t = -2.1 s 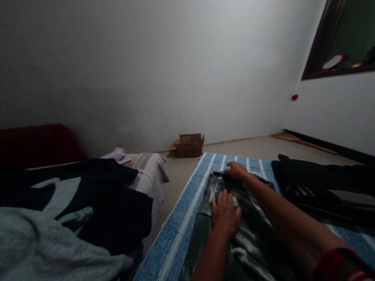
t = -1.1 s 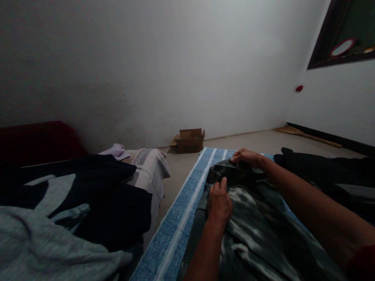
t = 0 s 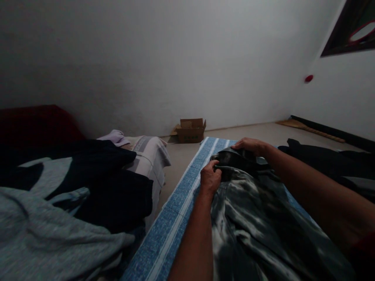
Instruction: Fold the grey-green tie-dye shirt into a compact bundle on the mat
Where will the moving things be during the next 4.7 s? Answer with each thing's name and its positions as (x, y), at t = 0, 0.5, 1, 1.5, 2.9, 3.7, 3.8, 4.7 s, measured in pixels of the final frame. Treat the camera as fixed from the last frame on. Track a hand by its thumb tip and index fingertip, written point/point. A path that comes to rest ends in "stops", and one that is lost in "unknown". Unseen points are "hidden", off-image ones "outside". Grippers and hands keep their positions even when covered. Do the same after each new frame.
left hand: (217, 171)/(220, 162) (218, 170)/(218, 156) (219, 165)/(218, 158) (219, 164)/(217, 157) (218, 155)/(216, 159) stops
right hand: (230, 149)/(233, 153) (232, 149)/(235, 153) (226, 152)/(233, 154) (225, 155)/(229, 155) (268, 166)/(255, 153) (269, 151)/(273, 158) (269, 150)/(273, 158) (266, 149)/(273, 159)

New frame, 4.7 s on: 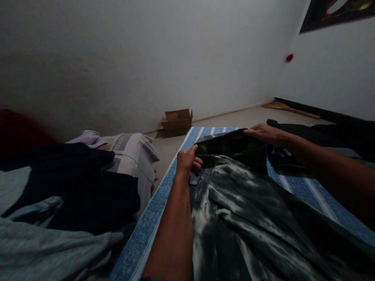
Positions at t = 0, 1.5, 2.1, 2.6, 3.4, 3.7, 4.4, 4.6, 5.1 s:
left hand: (197, 145)/(200, 152) (199, 149)/(200, 151) (201, 150)/(202, 146) (200, 151)/(201, 151) (200, 152)/(201, 153) (201, 151)/(201, 152) (201, 150)/(192, 140) (202, 154)/(196, 140) (208, 162)/(205, 153)
right hand: (244, 133)/(251, 142) (239, 147)/(241, 146) (207, 135)/(211, 140) (204, 142)/(210, 143) (204, 141)/(210, 141) (210, 136)/(210, 136) (209, 139)/(207, 136) (209, 139)/(209, 136) (218, 142)/(224, 143)

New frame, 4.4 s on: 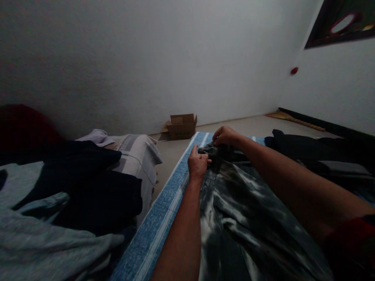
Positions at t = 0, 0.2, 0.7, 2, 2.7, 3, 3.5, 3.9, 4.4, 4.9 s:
grey-green tie-dye shirt: (240, 217) (239, 215) (239, 211) (235, 212) (234, 211) (235, 211) (236, 215) stops
left hand: (207, 154)/(199, 144) (208, 159)/(203, 144) (213, 167)/(210, 158) (214, 166)/(209, 157) (213, 168)/(209, 157) (215, 166)/(209, 157) (219, 168)/(212, 158) (202, 161)/(207, 159) (206, 161)/(211, 158) (211, 163)/(211, 157)
right hand: (216, 144)/(213, 141) (215, 144)/(215, 141) (224, 147)/(229, 149) (212, 160)/(211, 161) (210, 161)/(206, 158) (220, 159)/(219, 159) (235, 165)/(234, 165) (239, 175)/(242, 176) (254, 182)/(253, 182) (261, 181)/(258, 183)

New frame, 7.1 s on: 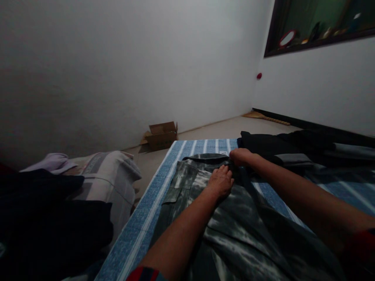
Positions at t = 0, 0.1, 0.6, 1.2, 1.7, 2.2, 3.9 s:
grey-green tie-dye shirt: (226, 226) (225, 227) (226, 228) (226, 227) (215, 228) (216, 235) outside
left hand: (234, 180)/(232, 175) (234, 180)/(233, 174) (234, 181)/(235, 174) (234, 183)/(234, 177) (200, 172)/(204, 171) (191, 177)/(190, 177) unknown
right hand: (236, 162)/(233, 162) (235, 162)/(233, 161) (233, 164)/(232, 164) (231, 168)/(230, 171) (217, 183)/(218, 183) (211, 210)/(209, 194) (249, 189)/(256, 193)

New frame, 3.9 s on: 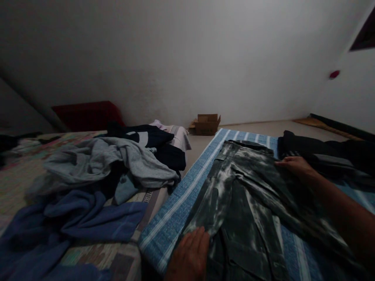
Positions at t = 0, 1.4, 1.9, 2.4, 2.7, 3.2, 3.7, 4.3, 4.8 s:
grey-green tie-dye shirt: (249, 194) (244, 186) (246, 182) (249, 186) (250, 187) (250, 185) (249, 194) stops
left hand: (194, 260)/(210, 237) (220, 191)/(224, 184) (234, 151)/(230, 147) (237, 150)/(232, 145) (238, 150)/(232, 147) (239, 150)/(233, 146) (239, 154)/(235, 152) (189, 257)/(200, 220) (185, 275)/(195, 227)
right hand: (275, 162)/(280, 167) (284, 173)/(288, 180) (288, 170)/(293, 179) (290, 172)/(294, 182) (292, 173)/(295, 180) (273, 169)/(274, 169) (233, 182)/(237, 169) (228, 202)/(224, 185) (208, 257)/(203, 248)

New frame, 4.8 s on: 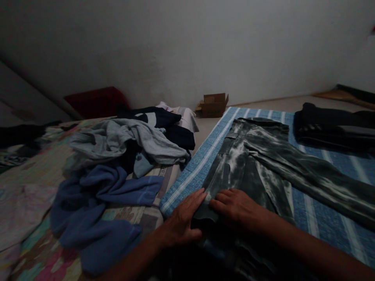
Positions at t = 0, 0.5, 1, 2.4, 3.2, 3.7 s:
left hand: (199, 229)/(206, 193) (196, 219)/(203, 199) (198, 221)/(202, 198) (197, 214)/(204, 195) (200, 208)/(207, 199) (199, 210)/(207, 196)
right hand: (218, 216)/(214, 210) (217, 214)/(211, 205) (210, 220)/(201, 214) (218, 210)/(217, 216) (211, 222)/(215, 223) (217, 222)/(218, 224)

